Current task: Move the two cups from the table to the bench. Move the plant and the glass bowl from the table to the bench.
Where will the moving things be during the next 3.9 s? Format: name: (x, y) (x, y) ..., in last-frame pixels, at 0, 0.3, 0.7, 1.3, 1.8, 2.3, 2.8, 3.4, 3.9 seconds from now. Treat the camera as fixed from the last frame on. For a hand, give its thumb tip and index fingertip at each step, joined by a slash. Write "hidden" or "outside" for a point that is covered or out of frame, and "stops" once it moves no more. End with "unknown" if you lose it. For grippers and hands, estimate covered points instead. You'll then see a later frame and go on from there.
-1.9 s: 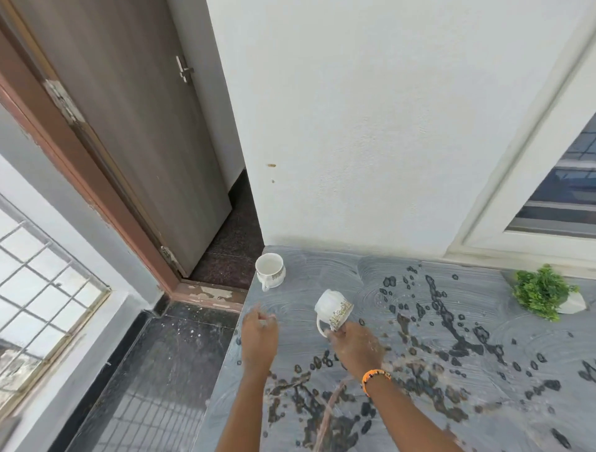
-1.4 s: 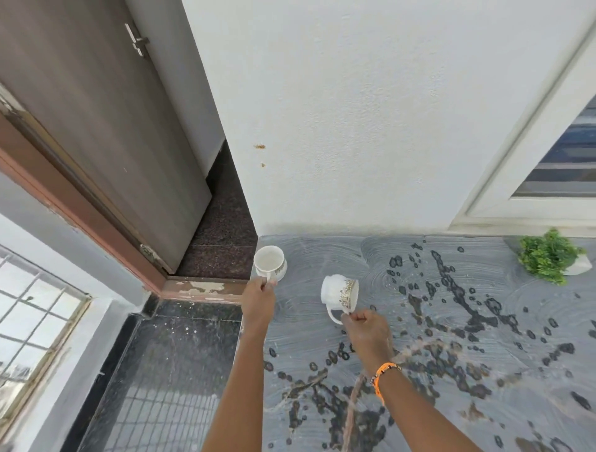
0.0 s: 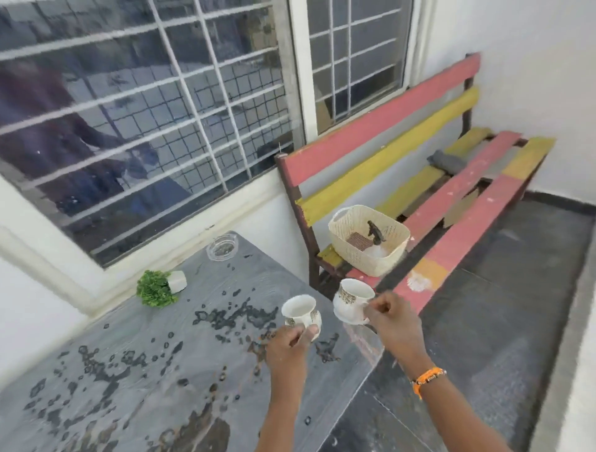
white teacup: (301, 314) (378, 285) (400, 264) (403, 276) (403, 286) stops
white teacup with gold pattern: (354, 301) (423, 280) (433, 262) (426, 271) (418, 275) stops
left hand: (315, 326)/(305, 347) (389, 295)/(386, 309) (405, 271)/(405, 278) (409, 288)/(407, 291) (415, 300)/(414, 301) (411, 300)/(410, 296) (351, 271)/(356, 262) (224, 303)/(219, 300) (193, 281)/(165, 273)
right hand: (365, 308)/(369, 310) (433, 289)/(436, 292) (444, 267)/(444, 269) (430, 281)/(433, 282) (427, 286)/(429, 286) (434, 279)/(431, 280) (360, 257)/(356, 258) (247, 273)/(243, 275) (228, 265)/(224, 251)

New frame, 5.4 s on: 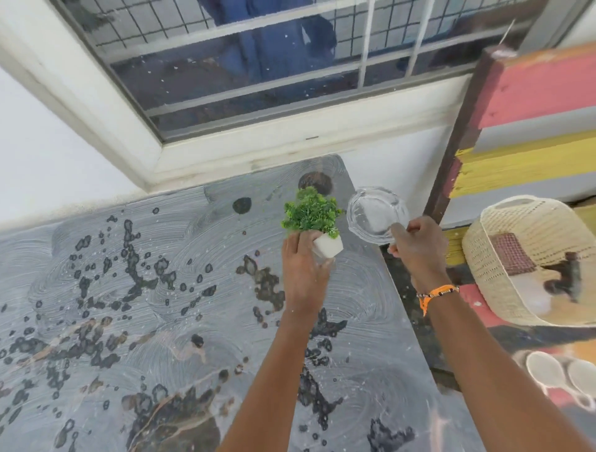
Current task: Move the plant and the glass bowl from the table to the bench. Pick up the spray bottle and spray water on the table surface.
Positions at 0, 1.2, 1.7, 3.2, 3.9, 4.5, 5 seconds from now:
small green plant in white pot: (314, 221) outside outside outside stops
clear glass bowl: (377, 215) outside outside outside outside outside hidden
white spray bottle with black nozzle: (543, 288) (543, 288) (543, 288) (543, 288) (591, 278) outside outside
left hand: (331, 261)/(321, 235) outside outside (567, 316)/(574, 306) (579, 322)/(591, 315) outside outside
right hand: (396, 224)/(400, 234) outside outside (580, 300)/(570, 279) outside outside outside

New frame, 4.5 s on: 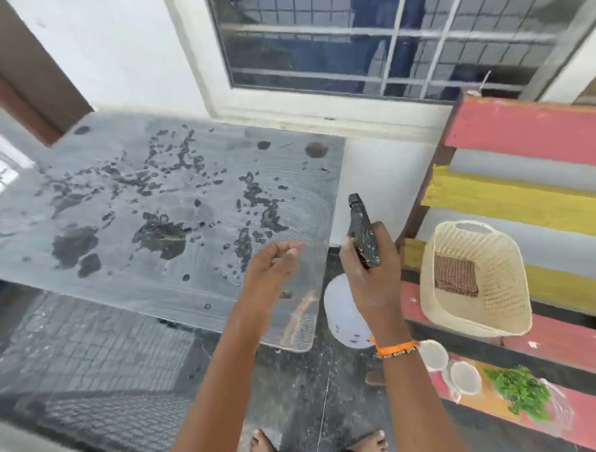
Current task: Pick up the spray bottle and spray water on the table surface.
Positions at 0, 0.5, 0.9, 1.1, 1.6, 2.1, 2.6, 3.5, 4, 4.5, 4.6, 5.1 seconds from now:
white spray bottle with black nozzle: (354, 294) (126, 305) (101, 246) (114, 238) (85, 208) (81, 206) (90, 210) (213, 228) (234, 246) (183, 273) (172, 273) (75, 290)
left hand: (297, 250)/(304, 246) (41, 265)/(48, 261) (43, 208)/(51, 203) (44, 196)/(50, 191) (45, 159)/(58, 164) (63, 167)/(70, 174) (86, 176)/(88, 177) (192, 213)/(203, 209) (202, 222)/(206, 209) (172, 253)/(172, 216) (157, 260)/(155, 221) (60, 281)/(36, 249)
right hand: (344, 236)/(353, 250) (89, 228)/(92, 240) (75, 176)/(74, 194) (92, 175)/(91, 192) (73, 155)/(69, 166) (82, 156)/(73, 162) (97, 158)/(85, 165) (240, 171)/(228, 183) (267, 192)/(257, 203) (194, 205)/(186, 221) (173, 210)/(172, 223) (41, 236)/(44, 244)

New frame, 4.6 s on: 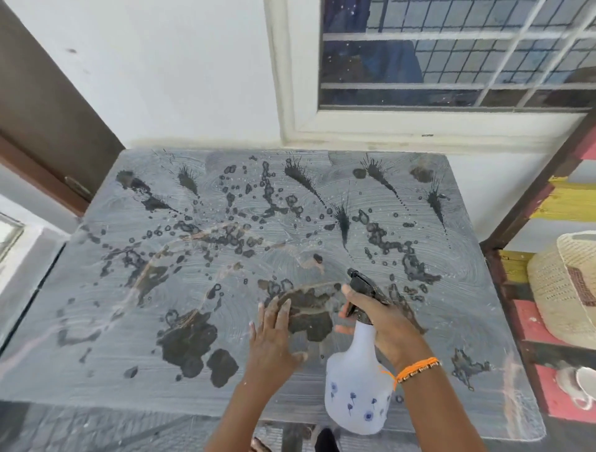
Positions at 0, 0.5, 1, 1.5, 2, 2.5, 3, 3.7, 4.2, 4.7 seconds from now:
white spray bottle with black nozzle: (359, 373) (234, 440) outside outside outside outside outside outside outside outside
left hand: (306, 346)/(284, 295) (193, 401)/(145, 361) (162, 426)/(106, 399) (226, 438)/(203, 383) outside/(336, 398) (432, 451)/(422, 388) (479, 376)/(472, 322) outside outside outside
right hand: (339, 290)/(343, 309) (185, 361)/(195, 372) (102, 405)/(126, 393) (241, 417)/(247, 425) (385, 444)/outside outside (532, 363)/(551, 390) outside outside outside

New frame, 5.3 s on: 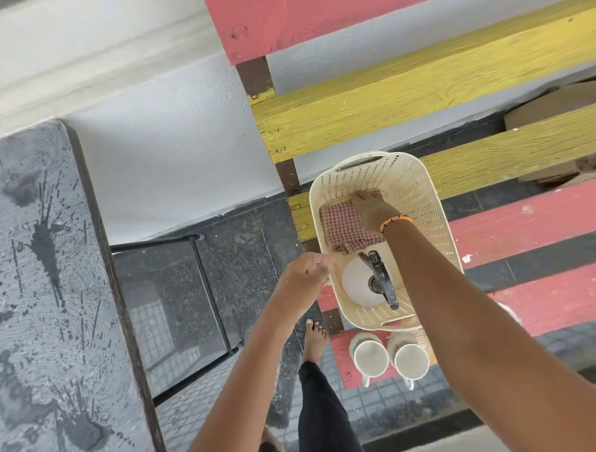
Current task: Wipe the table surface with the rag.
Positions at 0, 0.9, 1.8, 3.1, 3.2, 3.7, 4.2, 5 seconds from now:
red checkered rag: (348, 225) (168, 259) outside outside outside outside outside outside
left hand: (327, 264)/(338, 259) (224, 321)/(169, 266) outside outside outside outside outside outside
right hand: (367, 219)/(351, 194) (133, 277)/(144, 274) outside outside outside outside outside outside

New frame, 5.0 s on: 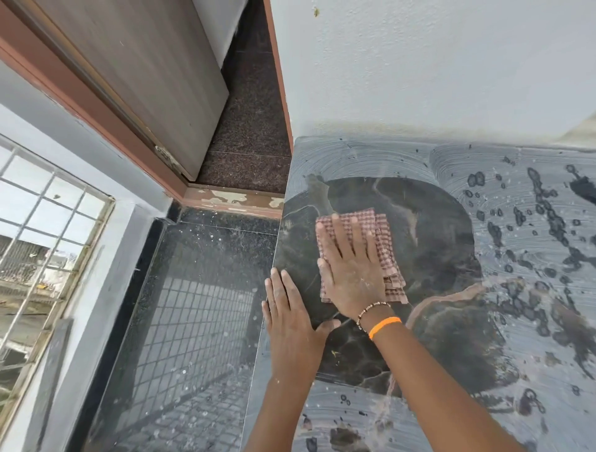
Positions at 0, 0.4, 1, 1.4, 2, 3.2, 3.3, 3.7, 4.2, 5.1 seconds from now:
red checkered rag: (360, 256) (370, 175) (325, 178) (391, 173) (522, 237) (450, 298) (396, 286) (352, 336) (566, 427) outside
left hand: (337, 310)/(279, 267) (352, 287)/(293, 239) (350, 288)/(294, 238) (383, 295)/(333, 230) (458, 333)/(386, 248) (391, 411)/(311, 313) (369, 413)/(287, 322) outside/(266, 351) outside/(354, 344) outside/(526, 339)
right hand: (324, 259)/(323, 224) (343, 174)/(341, 146) (294, 185)/(290, 153) (363, 169)/(370, 140) (488, 217)/(512, 188) (412, 287)/(430, 250) (357, 286)/(368, 246) (325, 362)/(310, 320) (524, 394)/(555, 361) outside

